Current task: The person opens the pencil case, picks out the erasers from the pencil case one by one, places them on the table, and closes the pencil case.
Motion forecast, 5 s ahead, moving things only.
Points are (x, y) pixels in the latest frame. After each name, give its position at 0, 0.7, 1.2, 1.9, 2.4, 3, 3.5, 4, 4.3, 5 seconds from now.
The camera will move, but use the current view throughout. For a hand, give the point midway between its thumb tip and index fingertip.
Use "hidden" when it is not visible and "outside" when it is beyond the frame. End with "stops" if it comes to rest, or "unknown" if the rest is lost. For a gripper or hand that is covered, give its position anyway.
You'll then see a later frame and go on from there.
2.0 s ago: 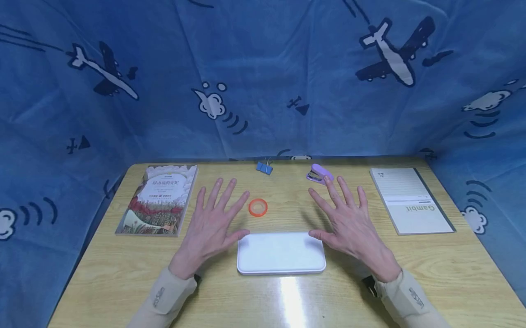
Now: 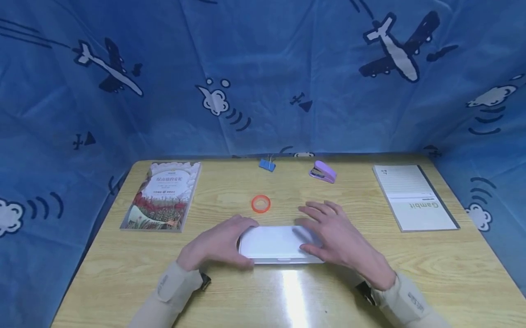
white pencil case: (281, 244) (278, 237) (277, 236) (281, 241) (282, 246) (283, 242) (282, 235) stops
left hand: (257, 241) (257, 233) (257, 231) (259, 235) (259, 242) (251, 232) (246, 227) (253, 231) (254, 231) unknown
right hand: (296, 230) (289, 244) (293, 240) (290, 236) (291, 238) (292, 221) (284, 199) (284, 200) (271, 216) (260, 232)

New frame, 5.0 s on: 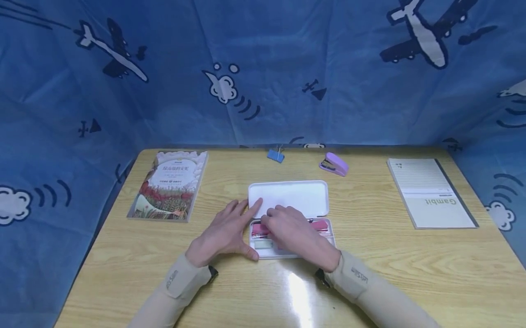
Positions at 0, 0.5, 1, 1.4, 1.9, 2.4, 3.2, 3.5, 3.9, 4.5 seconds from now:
pink eraser: (261, 229) (262, 224) (321, 205) (351, 213) (354, 215) stops
salmon pink eraser: (290, 227) (290, 227) (290, 227) (290, 227) (290, 227) (290, 227) (288, 228) (288, 228) (306, 218) (354, 214)
right hand: (267, 226) (271, 222) (325, 204) (354, 211) (355, 212) (344, 209) (292, 225) (293, 224) (310, 217) (357, 214)

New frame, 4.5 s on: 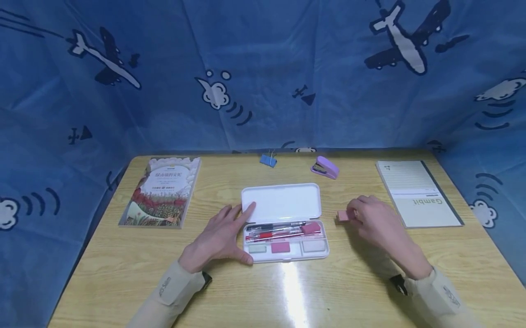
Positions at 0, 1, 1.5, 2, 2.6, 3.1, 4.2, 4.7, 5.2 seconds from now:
salmon pink eraser: (345, 215) (374, 217) stops
dark pink eraser: (311, 228) (311, 228) (311, 228) (311, 228) (309, 227) (322, 220) (349, 235) stops
right hand: (348, 215) (368, 213) (364, 208) (320, 220) (308, 227) (320, 220) (344, 233) (344, 232) (331, 224)

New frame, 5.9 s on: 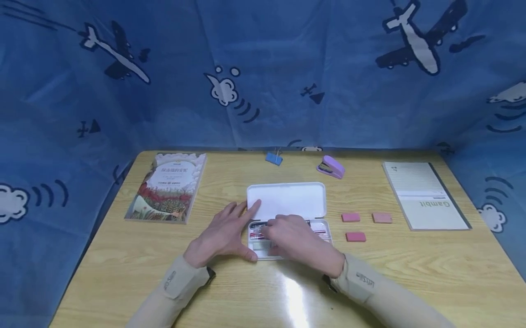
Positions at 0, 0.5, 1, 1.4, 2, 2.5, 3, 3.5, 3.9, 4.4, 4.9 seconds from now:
pale green eraser: (260, 245) (261, 245) (267, 232) (315, 226) (389, 237) stops
right hand: (269, 241) (266, 236) (273, 235) (322, 225) (392, 235) (389, 237) (387, 232) (351, 225) (298, 238) (287, 238) (286, 239)

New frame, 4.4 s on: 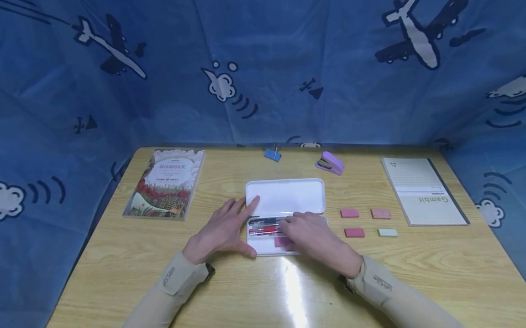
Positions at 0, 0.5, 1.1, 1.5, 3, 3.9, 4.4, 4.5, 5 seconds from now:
pink eraser: (284, 241) (284, 240) (316, 235) (352, 244) (359, 253) hidden hidden hidden hidden
right hand: (285, 235) (285, 236) (320, 229) (355, 239) (355, 244) (318, 236) (322, 237) (321, 237) (326, 229)

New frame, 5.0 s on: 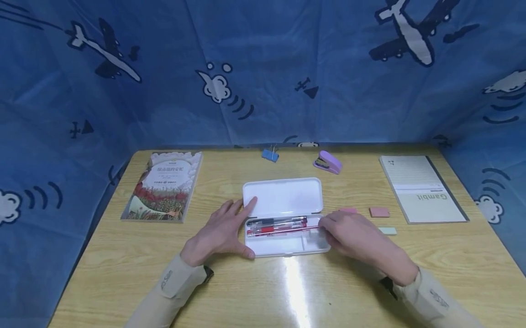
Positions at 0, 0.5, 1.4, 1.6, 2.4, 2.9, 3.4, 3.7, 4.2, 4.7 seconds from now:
white pencil case: (285, 223) (285, 223) (285, 223) (285, 223) (285, 223) (285, 223) (287, 227) (288, 234) stops
white eraser: (321, 232) (377, 236) (395, 250) (394, 250) hidden hidden (398, 250) stops
right hand: (324, 229) (376, 230) (391, 243) (390, 242) (333, 198) (310, 185) (318, 198) (323, 216) (322, 242) (310, 227)

